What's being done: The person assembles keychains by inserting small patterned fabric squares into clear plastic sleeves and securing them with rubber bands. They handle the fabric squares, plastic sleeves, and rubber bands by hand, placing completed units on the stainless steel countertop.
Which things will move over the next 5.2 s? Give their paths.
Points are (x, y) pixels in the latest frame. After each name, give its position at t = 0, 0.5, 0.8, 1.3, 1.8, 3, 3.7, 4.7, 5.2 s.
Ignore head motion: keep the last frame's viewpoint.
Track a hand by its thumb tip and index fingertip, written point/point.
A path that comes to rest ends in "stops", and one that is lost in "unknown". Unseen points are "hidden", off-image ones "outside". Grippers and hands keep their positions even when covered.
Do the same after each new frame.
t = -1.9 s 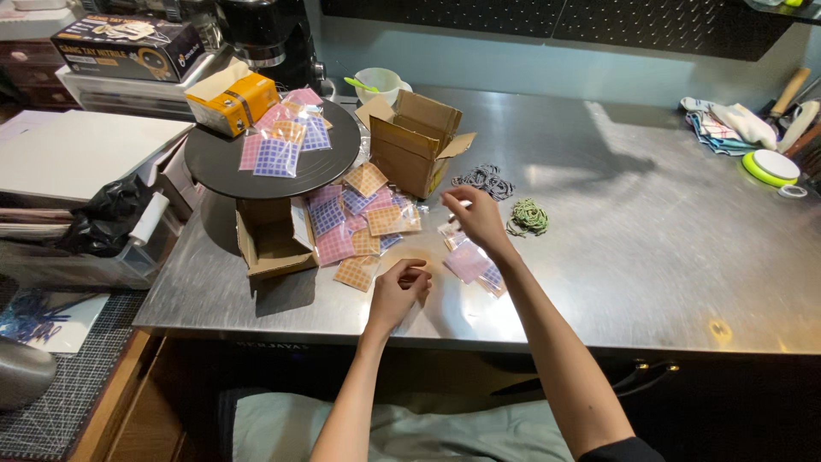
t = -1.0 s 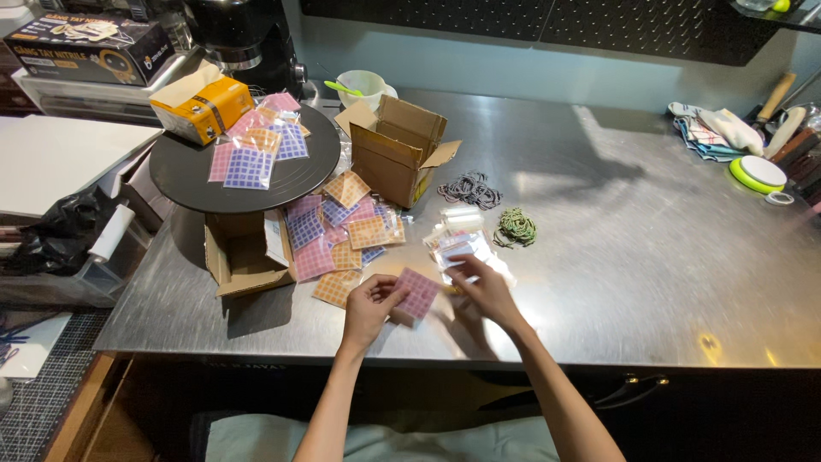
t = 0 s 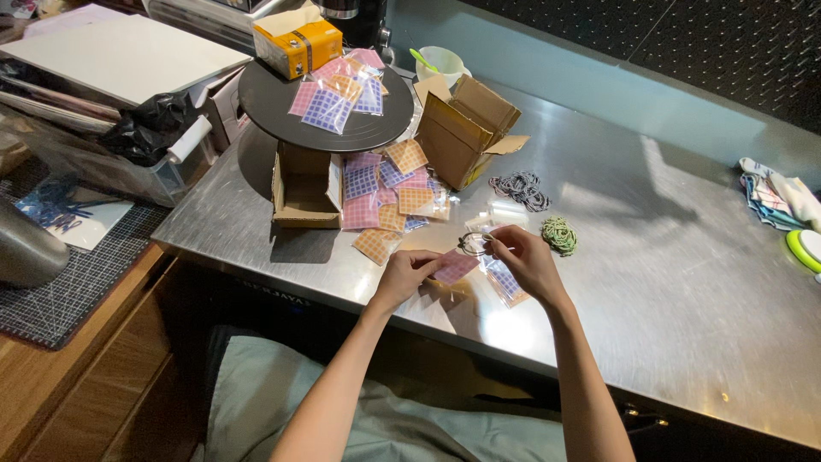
pink patterned square in clear sleeve: (454, 267) (450, 268) (445, 266) (443, 264) (443, 204) (438, 173) stops
blue patterned square in clear sleeve: (505, 280) (505, 280) (505, 280) (505, 280) (505, 280) (528, 262) (487, 267) (506, 256) (517, 264)
green cord band: (475, 243) (463, 250) (458, 254) hidden hidden hidden hidden hidden hidden
left hand: (449, 261)/(450, 257) (449, 260)/(451, 248) (446, 259)/(450, 248) (446, 264)/(446, 241) (438, 249)/(441, 242) (440, 257)/(443, 250) (448, 272)/(449, 253) (451, 266)/(442, 258) (445, 263)/(443, 254)
right hand: (488, 246)/(484, 237) (470, 254)/(470, 242) (467, 256)/(469, 246) (460, 247)/(448, 245) (467, 198)/(472, 180) (546, 259)/(552, 254) (504, 262)/(506, 260) (509, 245)/(508, 242) (545, 243)/(550, 240)

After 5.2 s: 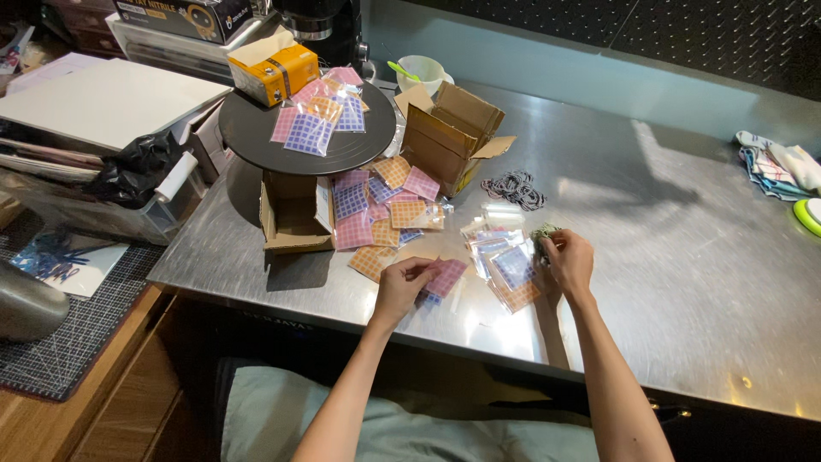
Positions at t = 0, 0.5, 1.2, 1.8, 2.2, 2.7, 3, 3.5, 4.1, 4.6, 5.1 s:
pink patterned square in clear sleeve: (445, 276) (447, 276) (452, 289) (452, 296) (453, 294) (452, 288) (453, 285) (448, 287) (440, 281) (436, 279) (391, 190)
green cord band: (545, 239) (529, 230) (458, 252) (461, 257) (459, 255) (498, 250) (472, 255) hidden hidden hidden hidden
left hand: (441, 273)/(438, 264) (442, 272)/(435, 266) (451, 283)/(449, 274) (450, 290)/(449, 278) (452, 288)/(448, 279) (448, 281)/(445, 271) (451, 280)/(445, 273) (452, 278)/(450, 260) (448, 279)/(443, 256) (449, 279)/(441, 254) (445, 271)/(442, 259)
right hand: (542, 240)/(547, 237) (533, 230)/(543, 219) (455, 259)/(458, 252) (459, 249)/(461, 244) (466, 250)/(464, 245) (505, 241)/(505, 232) (473, 249)/(470, 240) (454, 268)/(450, 260) (454, 255)/(454, 262) (448, 269)/(447, 262) (411, 184)/(412, 167)

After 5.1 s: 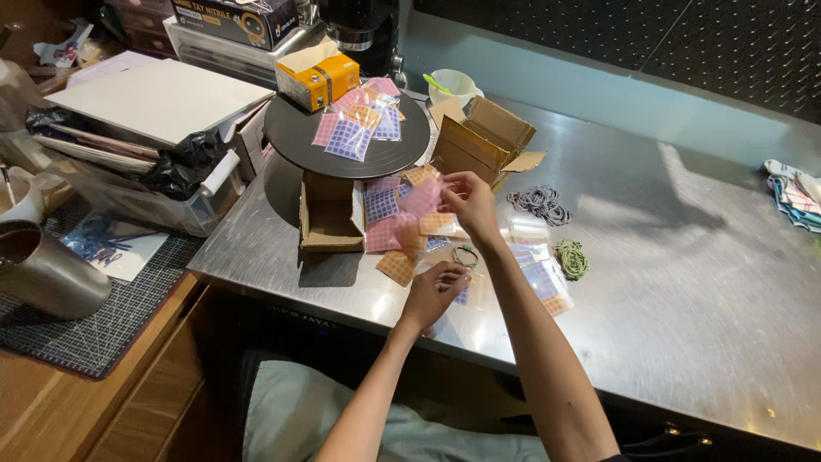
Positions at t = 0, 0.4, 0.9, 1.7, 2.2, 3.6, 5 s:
blue patterned square in clear sleeve: (457, 290) (453, 282) (465, 292) (463, 276) (465, 287) (466, 286) (395, 273)
green cord band: (464, 257) (467, 257) (526, 276) (492, 282) (510, 284) hidden hidden
left hand: (470, 280)/(467, 269) (451, 276)/(446, 264) (466, 290)/(462, 279) (455, 276)/(447, 265) (467, 285)/(460, 273) (471, 288)/(468, 263) (469, 346)/(450, 306)
right hand: (441, 193)/(443, 177) (464, 272)/(468, 259) (525, 282)/(527, 278) (494, 282)/(491, 276) (511, 288)/(511, 284) (473, 279)/(471, 271) (439, 257)/(445, 244)

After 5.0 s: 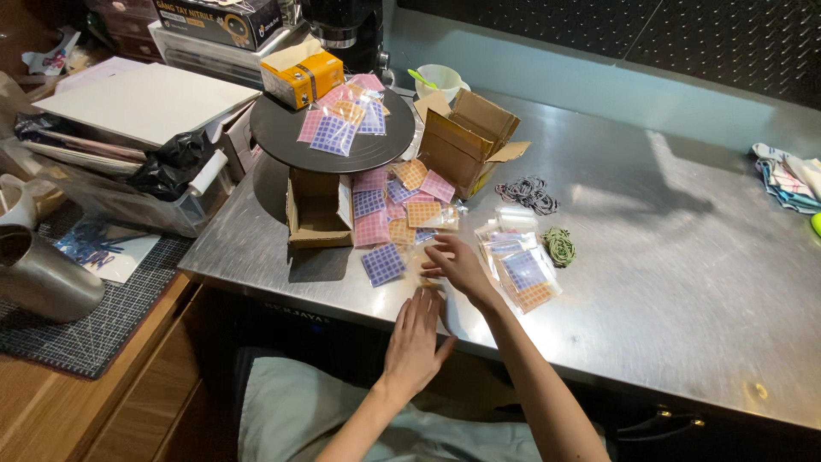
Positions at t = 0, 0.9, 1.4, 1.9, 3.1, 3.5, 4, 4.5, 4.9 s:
blue patterned square in clear sleeve: (382, 266) (382, 240) (377, 221) (367, 243) stops
blue patterned square in clear sleeve: (523, 269) (523, 269) (523, 269) (518, 277) (456, 287) stops
green cord band: hidden hidden hidden hidden hidden hidden (541, 246) (464, 269) hidden
bunch of green cord bands: hidden hidden hidden hidden (541, 251) (520, 281) (532, 279) stops
left hand: (456, 334)/(437, 296) (401, 264)/(401, 247) (403, 242)/(395, 220) (457, 286)/(462, 281) (447, 272)/(450, 270) (455, 278)/(450, 267) (452, 271)/(452, 271) (456, 274)/(456, 268) (459, 281)/(455, 264)
right hand: (424, 247)/(432, 236) (433, 296)/(426, 274) (598, 324)/(598, 333) (509, 300)/(506, 287) (550, 256)/(549, 253) (527, 271)/(530, 264) (542, 241)/(548, 230) (478, 268)/(473, 259) (464, 276)/(461, 261)

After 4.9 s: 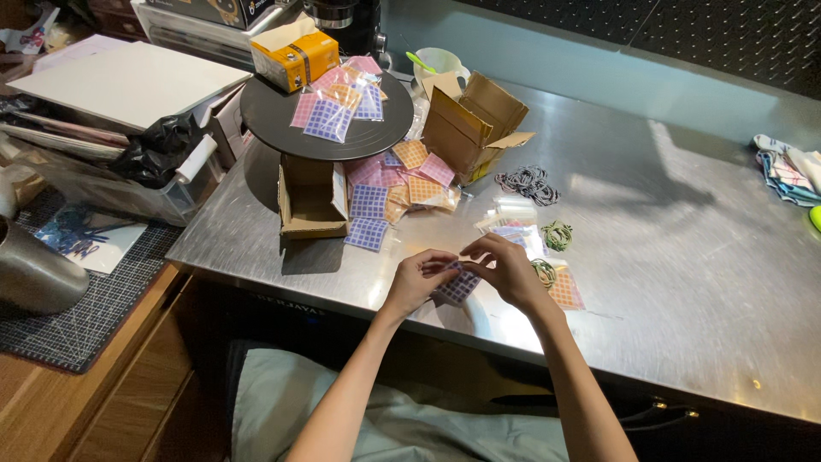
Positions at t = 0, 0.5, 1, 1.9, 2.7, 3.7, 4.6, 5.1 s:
blue patterned square in clear sleeve: (458, 284) (453, 277) (449, 270) (440, 230) (401, 248) stops
orange patterned square in clear sleeve: hidden hidden hidden hidden (521, 283) (472, 306) (452, 274) (449, 277)
green cord band: hidden hidden hidden hidden hidden (448, 328) (484, 257) (481, 252)
left hand: (461, 274)/(457, 255) (459, 269)/(453, 257) (455, 261)/(452, 254) (477, 300)/(445, 311) (448, 262)/(450, 254) (453, 271)/(459, 269) (454, 270)/(448, 253) (452, 269)/(446, 254)
right hand: (466, 268)/(463, 253) (474, 258)/(478, 256) (469, 256)/(466, 252) (454, 230)/(456, 224) (549, 280)/(547, 271) (461, 335)/(456, 321) (489, 260)/(478, 266) (487, 247)/(481, 242)

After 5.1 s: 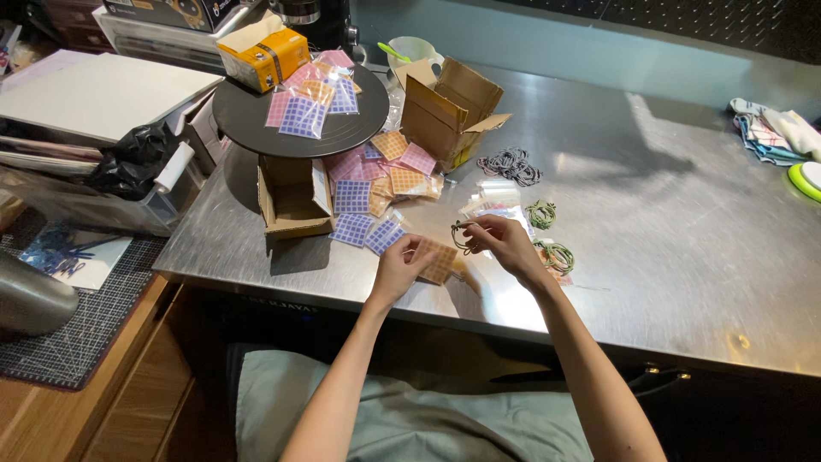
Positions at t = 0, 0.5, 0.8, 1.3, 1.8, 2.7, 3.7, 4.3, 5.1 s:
orange patterned square in clear sleeve: (435, 262) (439, 266) (440, 272) (439, 265) (433, 258) (438, 222) (427, 218) stops
blue patterned square in clear sleeve: (492, 233) (492, 233) (492, 233) (492, 233) (492, 233) (492, 233) (492, 233) (474, 225) (439, 245)
green cord band: (463, 235) (452, 238) (452, 250) hidden hidden hidden hidden hidden hidden
left hand: (437, 255)/(430, 240) (447, 260)/(444, 249) (447, 261)/(443, 249) (443, 264)/(439, 238) (444, 262)/(438, 235) (424, 239)/(405, 218) (430, 255)/(426, 233) (428, 251)/(429, 238) (446, 262)/(433, 243)
right hand: (468, 229)/(463, 225) (453, 234)/(450, 228) (447, 243)/(443, 248) (447, 250)/(445, 233) (442, 247)/(438, 233) (470, 213)/(472, 207) (493, 228)/(496, 226) (494, 226)/(497, 222) (453, 240)/(455, 228)

